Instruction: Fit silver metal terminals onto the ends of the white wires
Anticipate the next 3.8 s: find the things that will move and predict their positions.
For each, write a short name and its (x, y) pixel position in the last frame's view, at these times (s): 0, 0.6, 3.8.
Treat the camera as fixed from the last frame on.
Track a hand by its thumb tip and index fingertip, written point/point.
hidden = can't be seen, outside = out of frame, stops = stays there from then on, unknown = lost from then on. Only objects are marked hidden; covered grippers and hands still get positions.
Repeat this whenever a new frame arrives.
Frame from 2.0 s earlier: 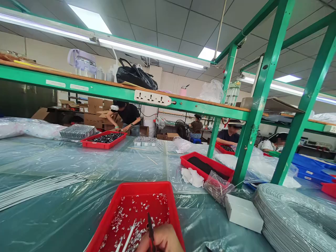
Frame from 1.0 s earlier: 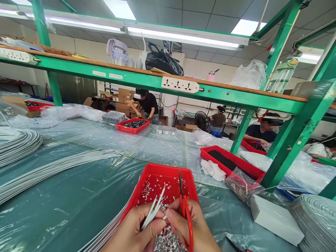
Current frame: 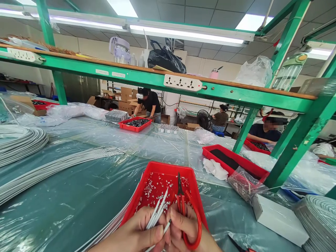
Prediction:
bunch of white wires: (157, 213) (149, 202) (157, 214)
left hand: (170, 224)/(169, 247) (159, 202)/(163, 211) (170, 228)/(162, 233)
right hand: (173, 208)/(174, 232) (178, 227)/(174, 195) (168, 220)/(170, 220)

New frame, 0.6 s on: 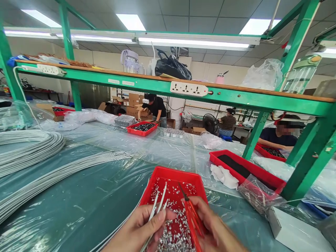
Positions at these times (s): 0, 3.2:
red-handled scissors: (190, 209) (194, 218)
bunch of white wires: (157, 209) (165, 222)
left hand: (168, 209)/(171, 219) (179, 238)/(170, 242)
right hand: (187, 238)/(182, 202) (177, 230)/(179, 229)

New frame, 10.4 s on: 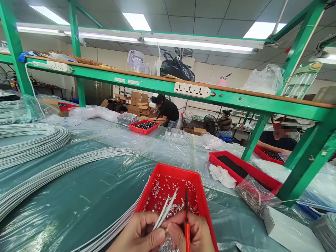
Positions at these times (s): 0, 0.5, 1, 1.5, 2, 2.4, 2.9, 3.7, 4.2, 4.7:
red-handled scissors: hidden (184, 211) (183, 210) (183, 206) (182, 208) (188, 206) (191, 210) (190, 215) (188, 216) (196, 201)
left hand: (171, 232)/(164, 239) (170, 239)/(166, 250) (175, 229)/(163, 237) (172, 224)/(163, 235) (174, 229)/(172, 240) (175, 225)/(171, 234) (170, 220)/(163, 233) unknown

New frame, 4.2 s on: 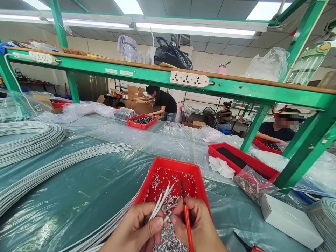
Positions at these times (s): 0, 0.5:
red-handled scissors: (186, 209) (194, 194)
left hand: (168, 216)/(162, 227) (169, 226)/(164, 239)
right hand: (169, 221)/(178, 213) (177, 200)/(184, 206)

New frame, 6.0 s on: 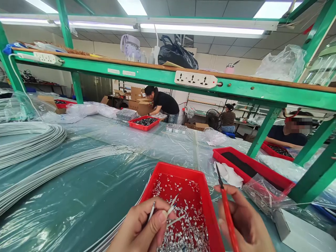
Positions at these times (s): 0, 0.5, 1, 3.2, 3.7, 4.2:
red-handled scissors: hidden (215, 222) (216, 221) hidden hidden (193, 215)
bunch of white wires: hidden (172, 227) (174, 232) (162, 225) (168, 234) (174, 244)

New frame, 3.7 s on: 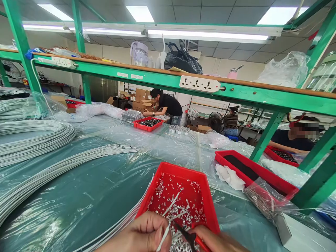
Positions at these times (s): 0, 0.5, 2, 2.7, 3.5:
red-handled scissors: hidden (194, 209) (200, 211) (208, 220) (209, 215)
bunch of white wires: (171, 225) (176, 234) (176, 228) stops

